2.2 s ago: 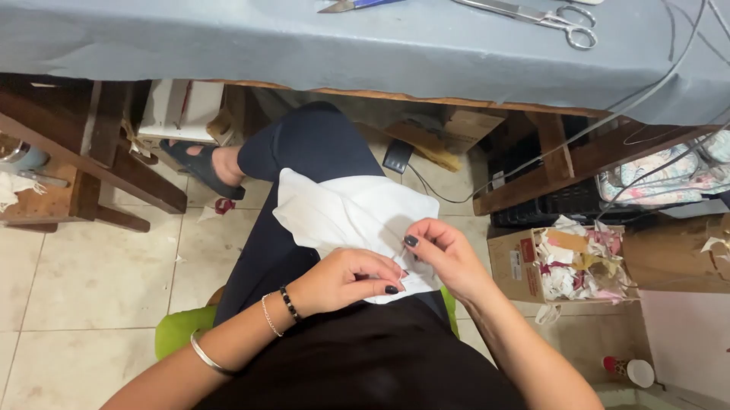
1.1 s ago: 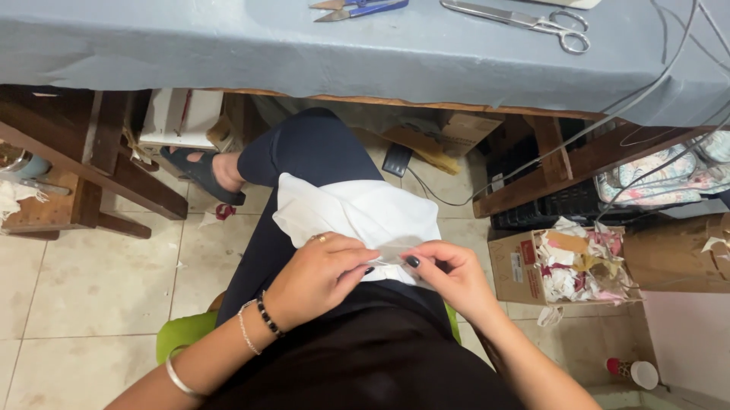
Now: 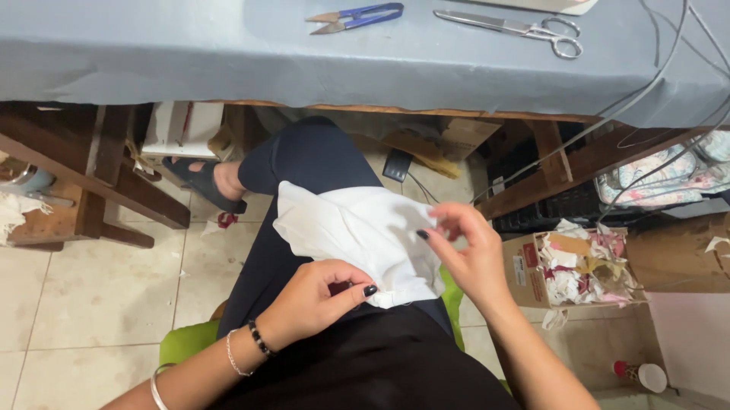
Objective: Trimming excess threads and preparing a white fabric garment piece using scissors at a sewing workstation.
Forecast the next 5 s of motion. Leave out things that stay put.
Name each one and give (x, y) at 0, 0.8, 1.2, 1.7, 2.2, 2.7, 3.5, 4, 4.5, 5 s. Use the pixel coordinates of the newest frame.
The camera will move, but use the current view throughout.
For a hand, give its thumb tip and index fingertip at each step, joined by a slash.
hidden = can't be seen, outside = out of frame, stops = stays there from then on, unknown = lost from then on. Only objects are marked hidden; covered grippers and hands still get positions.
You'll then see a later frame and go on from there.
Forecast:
white thread piece: (399, 269) (390, 286) (394, 287) (396, 284) (411, 297) (415, 304) (394, 289) (393, 295) (400, 291) (399, 287)
left hand: (368, 290)/(373, 294) (389, 288)/(375, 293) (385, 285)/(390, 286) (394, 288)/(396, 288) (362, 289)/(366, 294) (356, 289)/(356, 297) (379, 289)/(384, 289) (391, 294)/(381, 303) (393, 290)/(401, 288) (394, 291)/(397, 293)
right hand: (430, 231)/(431, 217) (399, 287)/(405, 292) (395, 289)/(402, 284) (401, 292)/(395, 286) (439, 299)/(436, 301) (443, 312)/(442, 315) (397, 293)/(395, 280) (404, 293)/(413, 302) (402, 293)/(407, 285) (402, 294)/(400, 290)

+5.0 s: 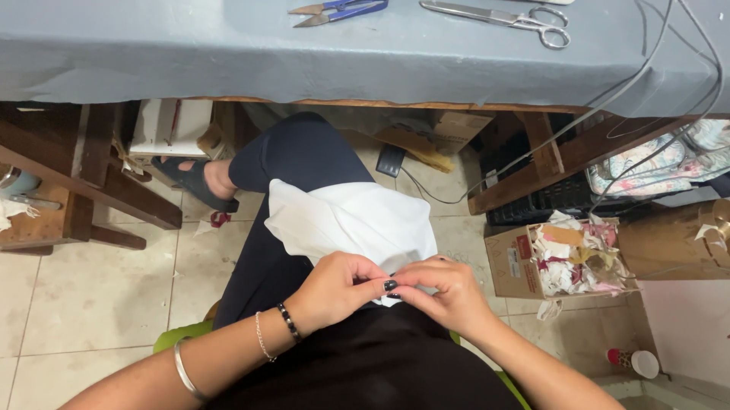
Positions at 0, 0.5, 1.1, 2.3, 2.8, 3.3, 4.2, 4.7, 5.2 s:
white fabric garment piece: (356, 224) (358, 231) (358, 232) (357, 232) (356, 230) (340, 222) (331, 217) (327, 214) (335, 213)
silver metal scissors: (509, 19) (509, 19) (509, 19) (509, 19) (509, 19) (509, 19) (516, 37) (524, 210) (433, 268)
white thread piece: (391, 281) (399, 289) (421, 280) (393, 291) (392, 279) (391, 266) (392, 255) stops
left hand: (386, 286)/(389, 287) (357, 284)/(361, 294) (349, 285)/(352, 294) (343, 286)/(349, 291) (345, 271)/(358, 277) (382, 257)/(389, 258) (387, 241)/(392, 239) (386, 240)/(392, 237) (391, 240)/(400, 235)
right hand: (394, 288)/(392, 284) (430, 297)/(427, 294) (450, 276)/(448, 278) (426, 288)/(418, 289) (429, 271)/(421, 267) (461, 184)/(456, 170) (567, 73)/(552, 36) (521, 257)/(529, 224) (464, 319)/(473, 278)

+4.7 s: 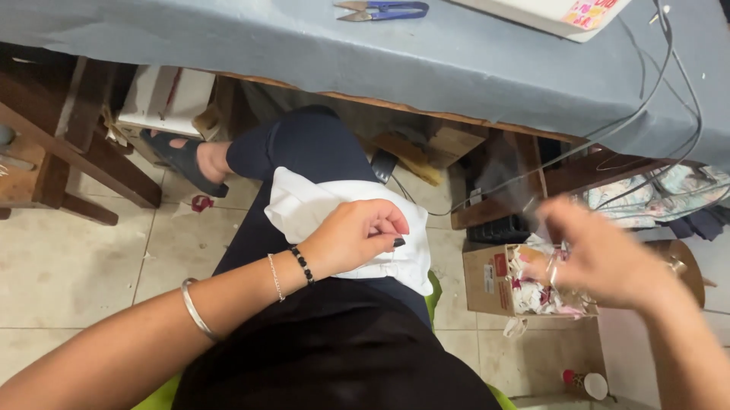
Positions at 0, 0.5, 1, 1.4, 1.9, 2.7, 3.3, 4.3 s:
white fabric garment piece: (342, 207) (349, 207) (349, 207) (352, 204) (379, 241) (366, 241) (347, 210) (338, 207)
silver metal scissors: (534, 222) (439, 269) (433, 271) (429, 271) (435, 264) (551, 65) (519, 54) (397, 262)
white thread piece: (391, 253) (389, 256) (388, 258) (391, 258) (351, 229) (256, 168) stops
left hand: (396, 239)/(402, 236) (399, 239)/(410, 235) (404, 240)/(414, 235) (403, 240)/(414, 236) (378, 198)/(394, 189) (329, 260)/(329, 256) (263, 192)/(273, 175) (282, 198)/(285, 210)
right hand: (519, 268)/(528, 238) (460, 322)/(470, 284) (444, 318)/(462, 284) (444, 322)/(460, 285) (451, 321)/(458, 280) (606, 90)/(575, 61) (551, 54)/(546, 14) (388, 265)/(383, 249)

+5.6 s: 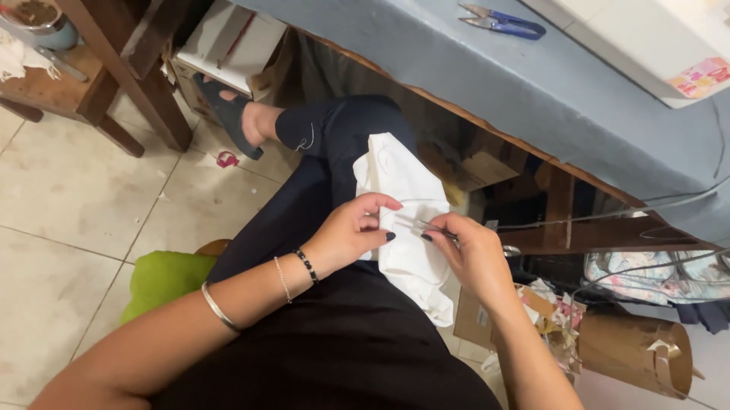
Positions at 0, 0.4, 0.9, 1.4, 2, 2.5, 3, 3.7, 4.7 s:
silver metal scissors: (443, 232) (438, 234) (438, 233) (436, 233) (438, 233) (434, 233) (435, 237) (451, 239) (563, 275)
left hand: (390, 239)/(397, 207) (383, 240)/(397, 209) (384, 239)/(401, 207) (383, 242)/(397, 209) (383, 241)/(395, 211) (383, 241)/(396, 210) (383, 243)/(396, 212) (385, 248)/(399, 207) (384, 253)/(401, 189)
right hand: (429, 235)/(427, 232) (420, 237)/(421, 232) (422, 238)/(423, 235) (422, 238)/(423, 234) (423, 238)/(423, 235) (422, 236)/(422, 233) (421, 242)/(420, 240) (430, 236)/(431, 234) (567, 271)/(566, 267)

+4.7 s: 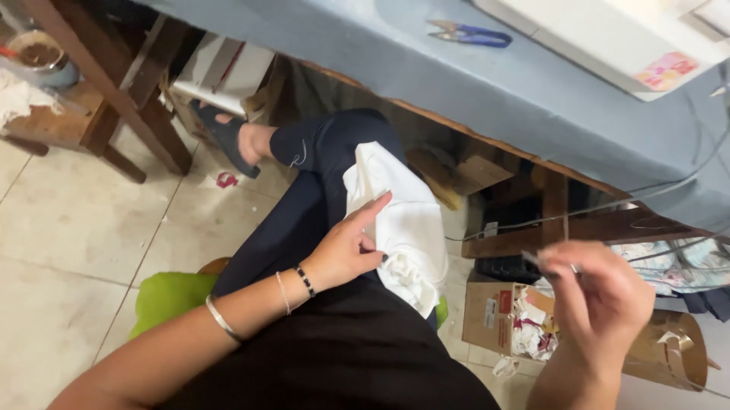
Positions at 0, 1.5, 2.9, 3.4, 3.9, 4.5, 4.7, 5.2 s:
white fabric garment piece: (401, 225) (395, 223) (386, 252) (377, 248) (375, 231) (398, 257) (431, 248) (413, 260)
silver metal scissors: (547, 266) (614, 104) stops
left hand: (378, 257)/(390, 194) (387, 247)/(375, 194) (371, 270)/(366, 268) (347, 219)/(357, 209) (356, 176)/(375, 173) (411, 221)/(438, 228) (372, 291)/(376, 273) (338, 224)/(340, 232)
right hand: (549, 262)/(549, 258) (406, 212)/(401, 210) (549, 245)/(561, 278) unknown

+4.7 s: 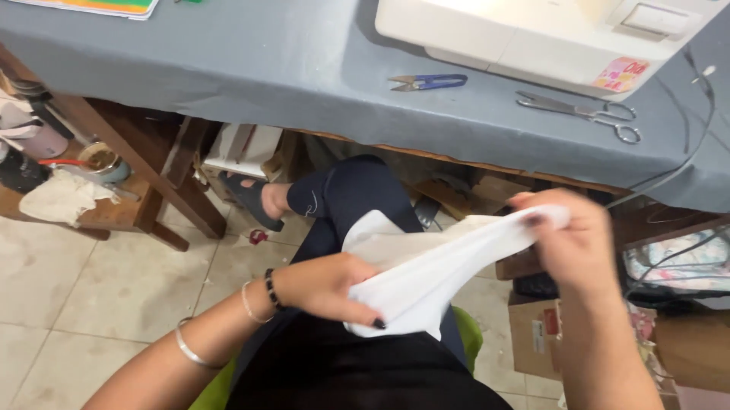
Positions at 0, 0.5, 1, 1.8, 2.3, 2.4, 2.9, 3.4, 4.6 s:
white fabric garment piece: (428, 271) (422, 286) (417, 278) (375, 229) (378, 225) (377, 227) (378, 232) (378, 230) (384, 229)
left hand: (376, 319)/(381, 302) (340, 261)/(344, 268) (320, 250)/(309, 257) (318, 279)/(327, 270) (334, 250)/(340, 249) (332, 246)/(340, 249) (322, 244)/(328, 253) (317, 250)/(323, 246) (434, 286)/(440, 287)
right hand: (530, 220)/(522, 215) (547, 234)/(540, 238) (571, 238)/(565, 236) (465, 296)/(472, 296) (462, 275)/(454, 270) (472, 266)/(460, 265) (463, 269)/(460, 268) (463, 265)/(456, 269) (458, 294)/(460, 291)

